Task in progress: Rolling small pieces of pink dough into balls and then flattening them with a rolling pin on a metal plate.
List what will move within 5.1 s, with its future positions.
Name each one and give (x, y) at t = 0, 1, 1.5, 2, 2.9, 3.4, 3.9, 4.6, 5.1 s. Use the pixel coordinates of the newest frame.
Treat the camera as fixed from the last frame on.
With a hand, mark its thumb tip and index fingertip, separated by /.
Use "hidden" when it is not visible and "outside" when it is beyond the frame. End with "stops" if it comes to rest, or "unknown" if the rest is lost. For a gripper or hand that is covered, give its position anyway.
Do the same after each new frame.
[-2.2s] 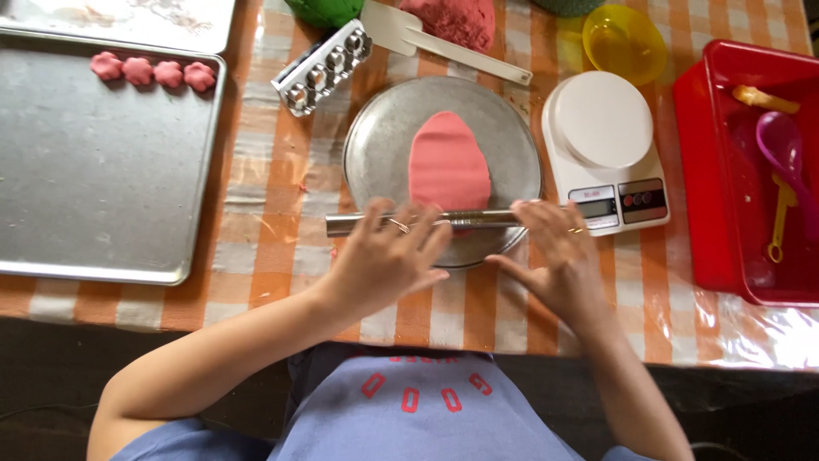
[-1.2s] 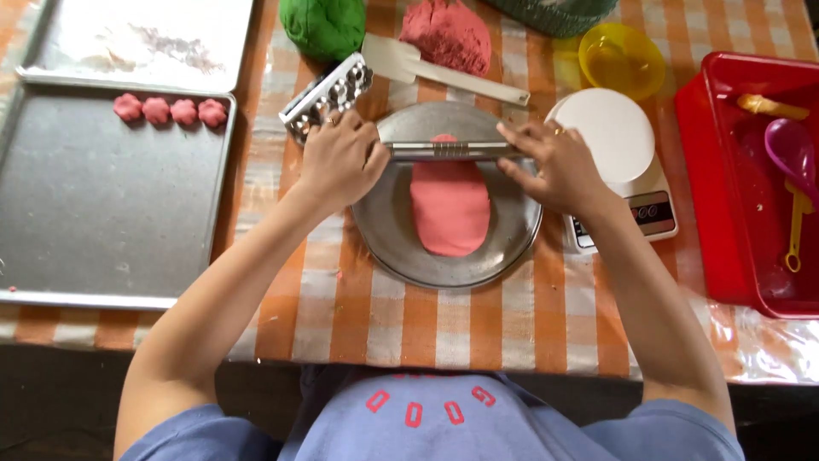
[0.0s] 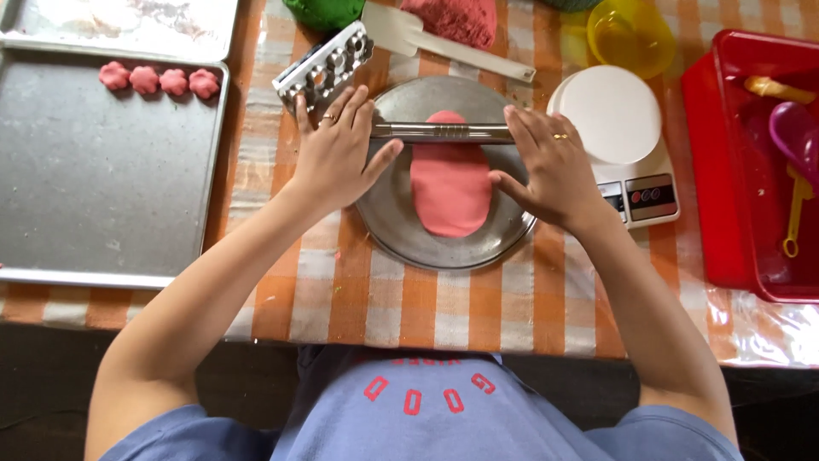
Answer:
steel rolling pin: (443, 132) (452, 153) (447, 157) (448, 170) (448, 189) (447, 196) (449, 207) (449, 219) (450, 225)
left hand: (400, 143)/(370, 108) (454, 116)/(440, 36) (443, 100)/(424, 60) (440, 129)/(409, 90) (447, 243)/(412, 169) (426, 278)/(416, 184) (425, 272)/(418, 203) (415, 253)/(422, 232) (408, 252)/(417, 243)
right hand: (483, 180)/(507, 112) (509, 133)/(513, 74) (493, 113)/(486, 77) (484, 152)/(484, 105) (473, 258)/(496, 159) (468, 279)/(499, 177) (464, 279)/(500, 197) (465, 271)/(498, 219) (468, 269)/(496, 216)

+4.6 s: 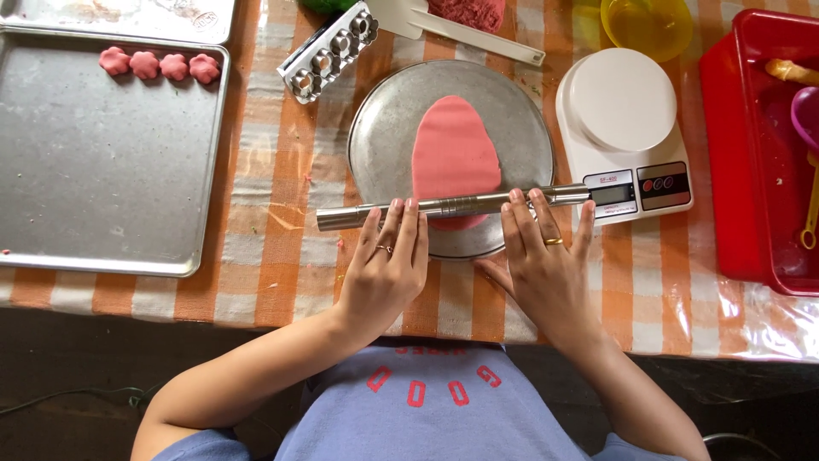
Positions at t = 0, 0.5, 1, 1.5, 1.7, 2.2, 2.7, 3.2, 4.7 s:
steel rolling pin: (453, 206) (454, 213) (455, 201) (454, 184) (453, 172) (451, 149) (454, 138) (453, 126) (453, 123)
left hand: (418, 241)/(425, 219) (411, 240)/(419, 230) (457, 246)/(428, 190) (454, 189)/(425, 122) (449, 143)/(417, 78) (422, 53)/outside (397, 20)/outside (377, 8)/outside (425, 11)/(431, 8)
right hand: (469, 259)/(503, 206) (472, 258)/(501, 204) (479, 244)/(495, 182) (482, 202)/(496, 139) (486, 163)/(501, 106) (498, 92)/(497, 59) (514, 51)/(512, 43) outside/(547, 32) (524, 9)/(517, 34)

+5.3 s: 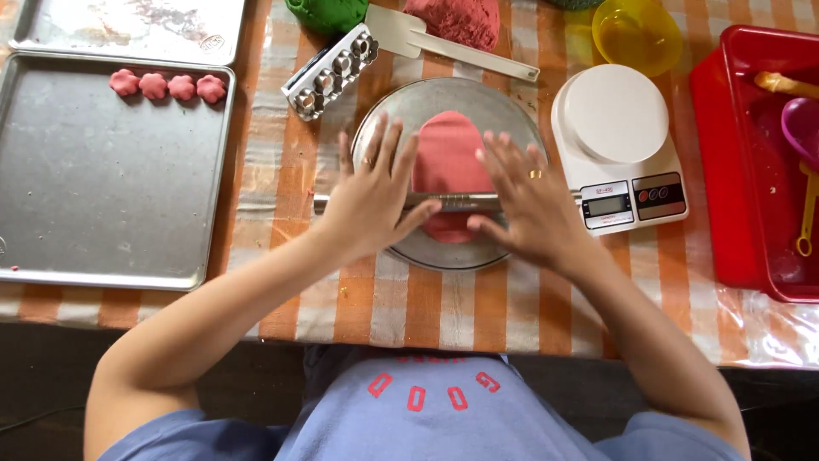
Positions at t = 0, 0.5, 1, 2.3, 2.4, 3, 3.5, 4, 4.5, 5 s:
steel rolling pin: (448, 202) (452, 243) (455, 217) (464, 173) (449, 176) outside outside hidden hidden hidden
round metal plate: (448, 174) (448, 174) (448, 174) (448, 174) (448, 174) (448, 174) (448, 174) (448, 174) (453, 145) (429, 166)
flat oval of pink dough: (452, 177) (452, 177) (452, 177) (452, 177) (452, 177) (452, 177) (452, 177) (452, 177) (457, 147) (446, 169)
left hand: (442, 207)/(416, 137) (429, 309)/(419, 236) (445, 237)/(427, 177) (445, 178)/(450, 154) (436, 212)/(441, 198) (433, 210)/(436, 186) (417, 187)/(415, 162) (392, 138)/(390, 113) (382, 137)/(383, 114) (397, 207)/(379, 202)
right hand: (464, 226)/(478, 153) (460, 317)/(481, 237) (465, 263)/(481, 189) (492, 163)/(491, 139) (489, 191)/(492, 155) (782, 84)/(763, 89) (800, 166)/(801, 194) (765, 216)/(762, 241) (545, 197)/(545, 176) (507, 163)/(519, 131)

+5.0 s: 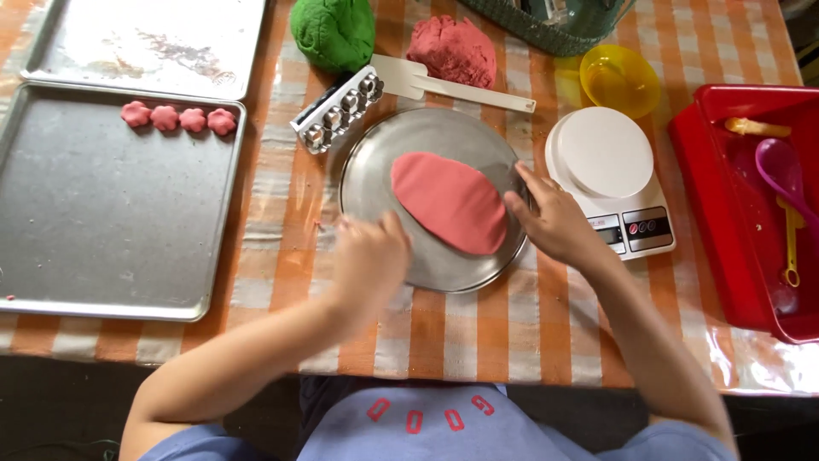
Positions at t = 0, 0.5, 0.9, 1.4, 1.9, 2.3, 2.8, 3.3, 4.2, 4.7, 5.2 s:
left hand: (399, 237)/(381, 232) (381, 167)/(372, 170) (368, 172)/(376, 164) (368, 176)/(377, 164) (366, 176)/(375, 162) (365, 181)/(375, 160) (366, 174)/(376, 153) (488, 239)/(472, 168) (523, 209)/(531, 166) (533, 254)/(533, 204) (462, 225)/(445, 159)
right hand: (505, 196)/(514, 166) (434, 214)/(447, 140) (402, 272)/(398, 197) (397, 279)/(400, 203) (398, 277)/(397, 207) (416, 238)/(417, 168) (485, 163)/(516, 97) (579, 133)/(612, 51) (627, 91)/(675, 23) (619, 93)/(670, 21) (458, 194)/(480, 121)

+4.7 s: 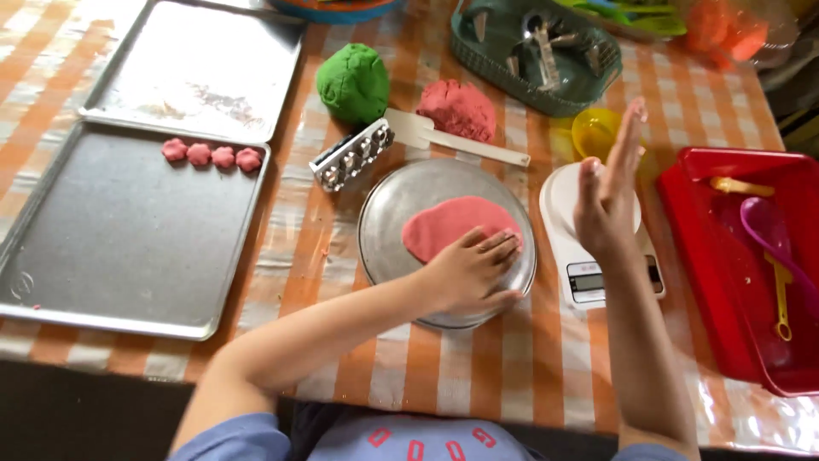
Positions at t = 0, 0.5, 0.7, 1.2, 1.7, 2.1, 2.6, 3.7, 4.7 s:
left hand: (523, 297)/(523, 251) (457, 267)/(444, 207) (456, 258)/(448, 193) (452, 259)/(447, 197) (450, 254)/(444, 200) (446, 254)/(439, 204) (448, 254)/(431, 187) (447, 253)/(420, 187) (446, 254)/(418, 186)
right hand: (591, 159)/(633, 104) (454, 238)/(476, 175) (451, 246)/(469, 180) (449, 257)/(449, 205) (445, 253)/(457, 199) (460, 251)/(461, 198) (436, 271)/(445, 206) (444, 257)/(475, 176) (432, 285)/(436, 207)

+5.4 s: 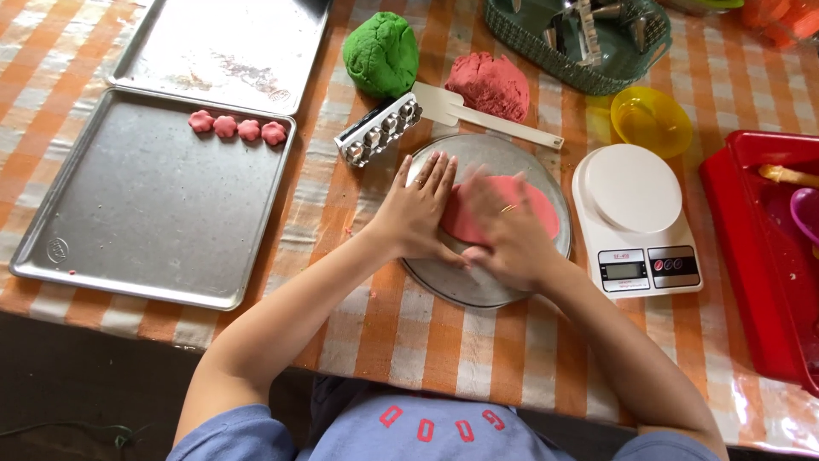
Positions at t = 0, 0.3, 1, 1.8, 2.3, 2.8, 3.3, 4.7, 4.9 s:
left hand: (467, 270)/(455, 162) (460, 271)/(449, 167) (458, 267)/(451, 161) (448, 236)/(444, 167) (464, 270)/(448, 162) (464, 270)/(448, 162) (463, 270)/(445, 158) (466, 279)/(455, 168) (465, 283)/(457, 170)
right hand: (458, 259)/(459, 189) (448, 272)/(446, 205) (441, 284)/(448, 216) (457, 291)/(460, 236) (497, 283)/(491, 221) (506, 282)/(513, 241) (538, 288)/(537, 251) (494, 204)/(520, 138) (482, 220)/(490, 174)

